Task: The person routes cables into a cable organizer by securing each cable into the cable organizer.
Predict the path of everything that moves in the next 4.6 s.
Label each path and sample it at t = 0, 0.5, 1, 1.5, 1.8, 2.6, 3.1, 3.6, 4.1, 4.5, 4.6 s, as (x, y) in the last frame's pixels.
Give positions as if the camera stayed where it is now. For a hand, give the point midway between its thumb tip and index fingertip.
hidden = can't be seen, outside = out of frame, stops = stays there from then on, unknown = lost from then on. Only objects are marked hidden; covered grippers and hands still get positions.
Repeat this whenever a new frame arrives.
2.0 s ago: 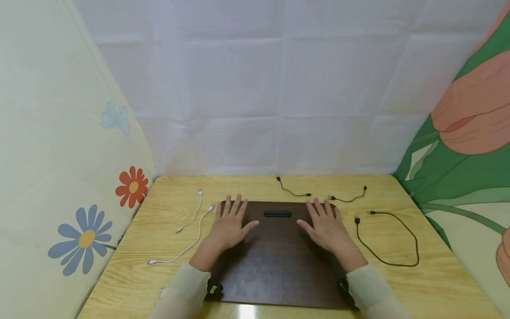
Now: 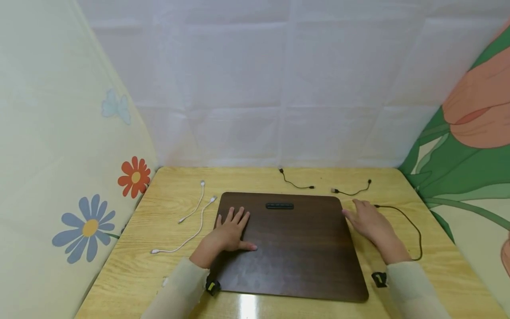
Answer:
long black USB cable: (417, 260) (417, 260) (419, 251) (419, 252) (421, 251) (389, 251) (388, 252) (381, 256) (372, 259) (364, 258) (359, 258)
right hand: (353, 206) (367, 210) (367, 221) (366, 220) (367, 220) (360, 208) (354, 207) (341, 205) (333, 205) (325, 204) (323, 204)

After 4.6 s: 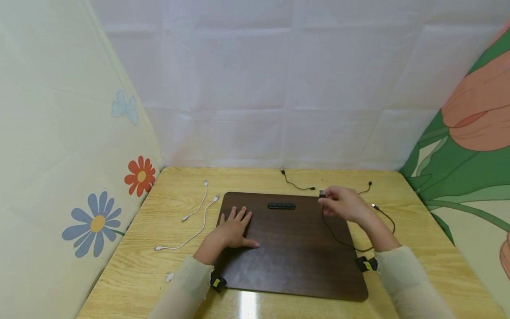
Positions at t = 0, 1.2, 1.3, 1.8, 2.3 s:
long black USB cable: (355, 249) (331, 242) (329, 242) (302, 231) (314, 259)
left hand: (257, 229) (302, 230) (303, 230) (306, 235) (305, 247)
right hand: (323, 203) (296, 200) (294, 200) (291, 198) (294, 196)

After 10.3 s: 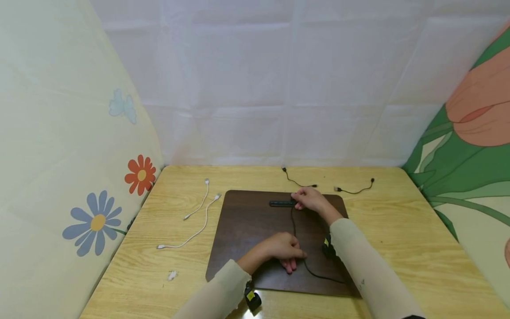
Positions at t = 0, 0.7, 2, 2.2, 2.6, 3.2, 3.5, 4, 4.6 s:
short black USB cable: (355, 193) (355, 193) (355, 193) (355, 193) (355, 193) (355, 193) (369, 190) (369, 190) (375, 203)
left hand: (305, 261) (286, 243) (267, 232) (267, 232) unknown
right hand: (296, 197) (296, 196) (339, 184) (341, 183) (341, 184) (345, 188) stops

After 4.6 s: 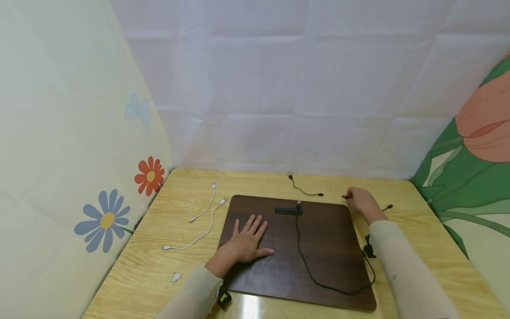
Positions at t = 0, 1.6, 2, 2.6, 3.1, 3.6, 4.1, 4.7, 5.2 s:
short black USB cable: (383, 210) (341, 193) (337, 191) (330, 194) (323, 197) (316, 201) (310, 207) (300, 215) (289, 221)
right hand: (352, 200) (341, 167) (337, 166) (331, 170) (326, 174) (319, 178) (312, 184) (302, 188) (292, 194)

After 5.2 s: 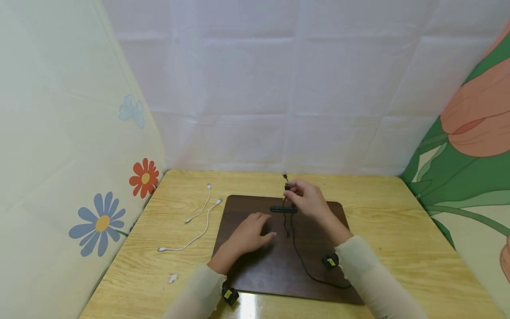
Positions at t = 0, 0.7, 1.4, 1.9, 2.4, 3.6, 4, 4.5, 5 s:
short black USB cable: (284, 213) (280, 215) (284, 220) (285, 223) stops
left hand: (275, 227) (287, 227) (287, 235) (289, 241) (288, 243) stops
right hand: (287, 192) (283, 194) (288, 196) (289, 199) (289, 202) stops

